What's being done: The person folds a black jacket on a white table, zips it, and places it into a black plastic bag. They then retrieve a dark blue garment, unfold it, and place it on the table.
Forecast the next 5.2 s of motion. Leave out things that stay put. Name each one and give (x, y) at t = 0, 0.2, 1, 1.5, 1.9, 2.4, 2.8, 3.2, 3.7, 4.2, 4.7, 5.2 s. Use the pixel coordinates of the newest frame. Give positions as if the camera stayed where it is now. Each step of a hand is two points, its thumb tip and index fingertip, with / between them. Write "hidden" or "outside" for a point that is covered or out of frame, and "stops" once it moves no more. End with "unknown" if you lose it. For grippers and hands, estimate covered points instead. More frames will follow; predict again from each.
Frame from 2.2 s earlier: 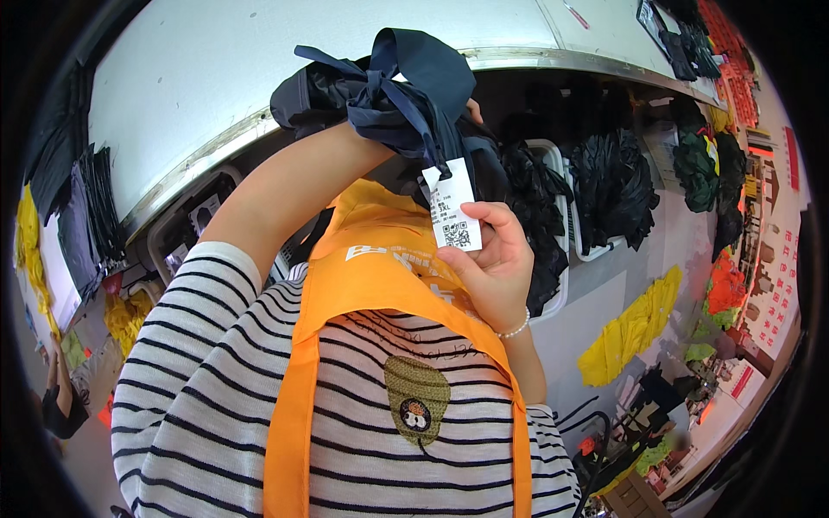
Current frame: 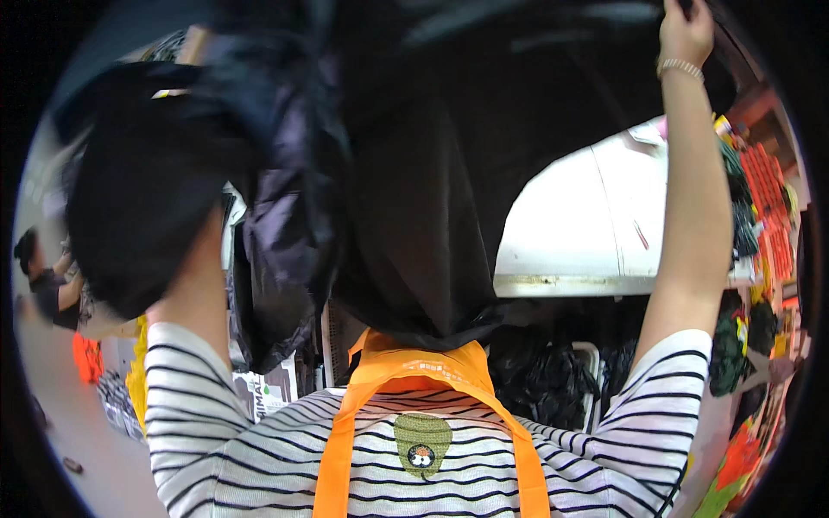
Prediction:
black garment: (402, 168) (433, 194) (444, 161) (403, 154) (393, 178) stops
navy fabric strip with white tag: (253, 84) (399, 156) (394, 167) (382, 174) (398, 179) (402, 185) (400, 198) (402, 190) (402, 192) (401, 188) (410, 203) (420, 180)
left hand: outside (377, 129)/(354, 121) (399, 193)/(394, 188) (403, 206)/(401, 187) (412, 203)/(403, 194) (405, 191)/(394, 188) (394, 204)/(393, 201) (389, 197)/(391, 192) (384, 195)/(390, 189) (400, 203)/(403, 192) (412, 224)/(407, 218) (396, 204)/(398, 197)

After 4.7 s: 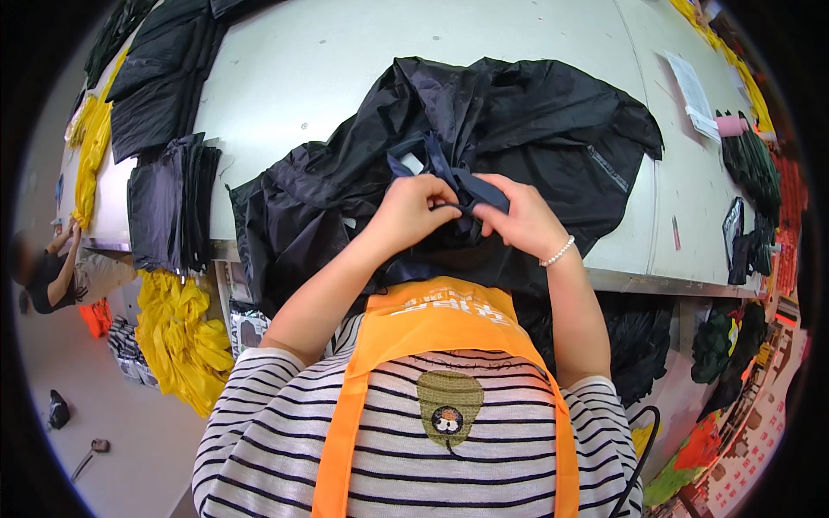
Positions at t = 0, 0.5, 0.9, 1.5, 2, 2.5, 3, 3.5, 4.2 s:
navy fabric strip with white tag: (456, 184) (472, 160) (478, 162) (466, 145) (455, 127) (471, 145) (495, 111) (510, 138) (503, 170)
left hand: (456, 211)/(450, 201) (439, 187)/(442, 177) (430, 182)/(434, 176) (410, 155)/(414, 154) (361, 129)/(370, 129) (372, 150)/(378, 151) (367, 90)/(366, 88) (399, 100)/(397, 112) (380, 117)/(359, 66)
right hand: (481, 214)/(474, 189) (547, 176)/(584, 145) (567, 144)/(565, 143) (554, 153)/(554, 163) (559, 154)/(554, 145) (618, 171)/(586, 171) (659, 177)/(634, 193) (745, 213)/(711, 234) (739, 165)/(720, 183)

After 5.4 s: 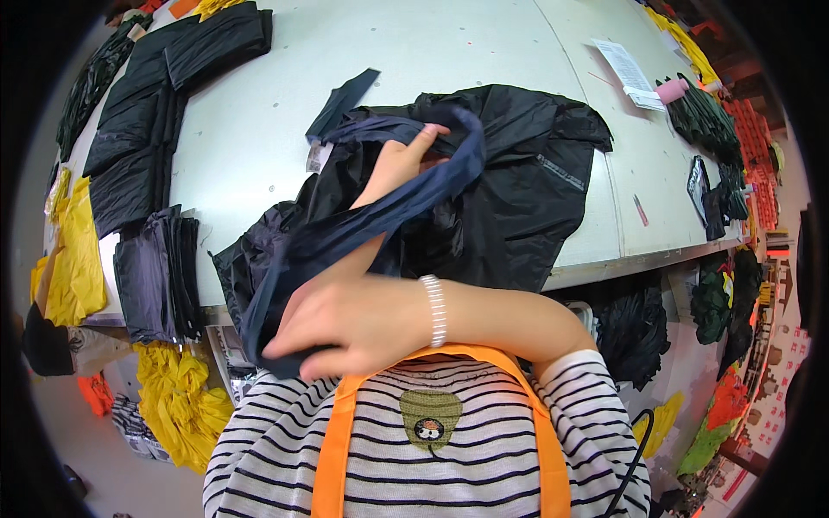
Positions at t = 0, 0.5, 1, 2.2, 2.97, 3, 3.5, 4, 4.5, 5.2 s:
black garment: (447, 214) (447, 214) (447, 214) (447, 214) (447, 214) (447, 214) (447, 214) (447, 214) (447, 214) (414, 253)
navy fabric strip with white tag: (402, 201) (504, 243) (586, 231) (699, 112) (628, 52) (628, 53) (673, 54) (637, 96) stops
left hand: (433, 127)/(451, 139) (418, 323)/(431, 315) (346, 233)/(346, 195) (708, 123)/(680, 30) (626, 31)/(633, 35) (626, 33)/(632, 38) (583, 77)/(576, 80) (451, 136)/(452, 118) (374, 298)/(321, 312) (289, 276)/(295, 290)
right hand: (320, 375)/(274, 348) (570, 222)/(571, 161) (740, 227)/(730, 217) unknown

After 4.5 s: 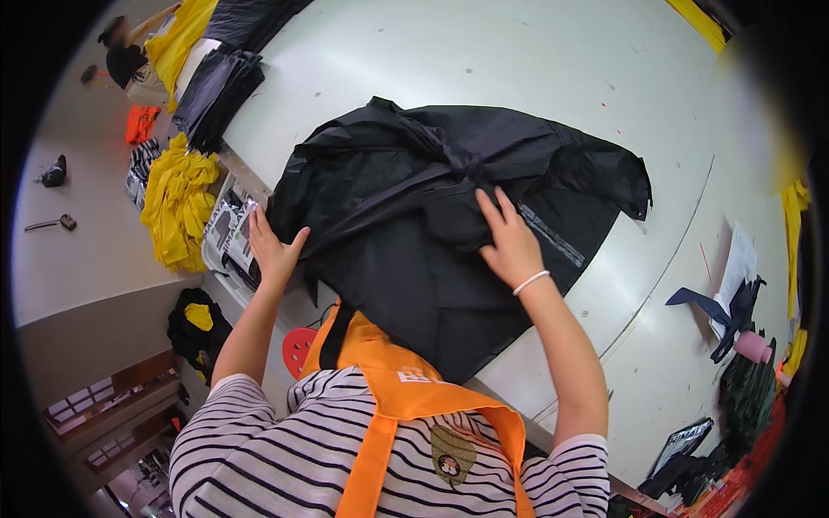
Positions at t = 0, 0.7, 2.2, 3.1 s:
black garment: (434, 227) (436, 208) (443, 236) (173, 281)
left hand: (303, 230)/(258, 204) (266, 162)/(261, 175) (210, 267)/(236, 266) (86, 254)/(82, 244)
right hand: (487, 246)/(481, 193) (367, 212)/(416, 175) (306, 332)/(323, 323) (165, 321)/(178, 303)

